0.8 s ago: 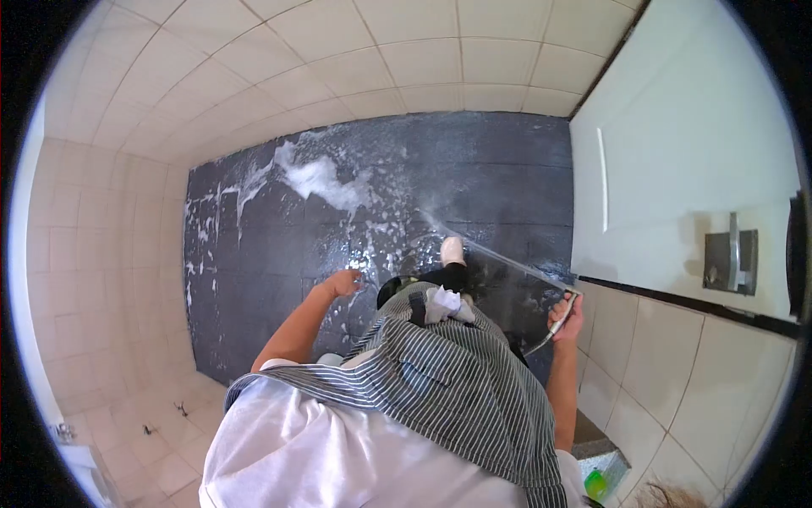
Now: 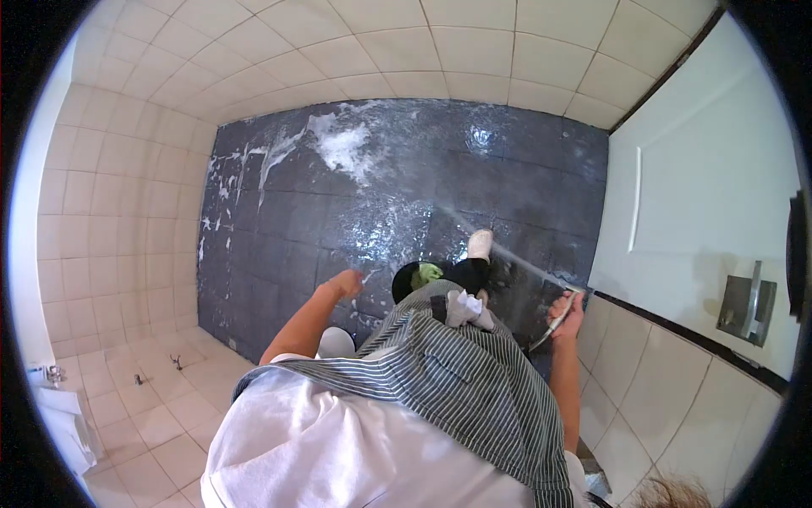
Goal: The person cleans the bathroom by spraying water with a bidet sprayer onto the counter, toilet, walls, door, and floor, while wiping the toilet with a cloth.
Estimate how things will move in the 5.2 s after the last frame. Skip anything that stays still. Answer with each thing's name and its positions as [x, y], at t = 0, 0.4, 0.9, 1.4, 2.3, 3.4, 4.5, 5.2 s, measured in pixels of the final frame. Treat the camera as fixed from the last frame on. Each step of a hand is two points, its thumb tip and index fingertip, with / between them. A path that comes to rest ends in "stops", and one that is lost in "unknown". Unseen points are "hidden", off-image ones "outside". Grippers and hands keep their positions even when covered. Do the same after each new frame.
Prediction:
chrome bidet sprayer: [567, 306] [578, 299] [562, 301] [573, 310] [603, 365] [588, 317] [521, 276] [531, 275]
right hand: [583, 291]/[568, 291] [595, 287]/[580, 283] [581, 285]/[565, 283] [592, 301]/[579, 294] [623, 369]/[617, 354] [609, 308]/[595, 302] [534, 256]/[518, 262] [545, 257]/[529, 259]

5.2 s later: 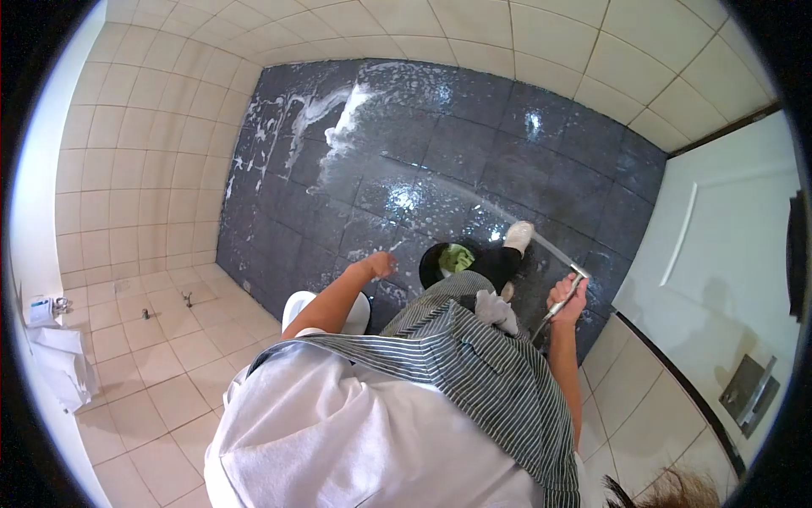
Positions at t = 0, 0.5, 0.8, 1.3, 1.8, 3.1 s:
chrome bidet sprayer: [571, 291] [569, 295] [564, 285] [575, 294] [600, 315] [594, 370]
small thin brush: [396, 246] [398, 244] [395, 246] [400, 245] hidden [607, 123]
left hand: [393, 269]/[394, 259] [391, 264]/[392, 254] [390, 267]/[392, 257] [396, 262]/[398, 253] [414, 238]/[417, 235] [612, 142]/[610, 146]
right hand: [588, 277]/[573, 275] [587, 281]/[570, 279] [580, 273]/[564, 271] [594, 282]/[577, 280] [618, 310]/[606, 305] [599, 365]/[590, 370]

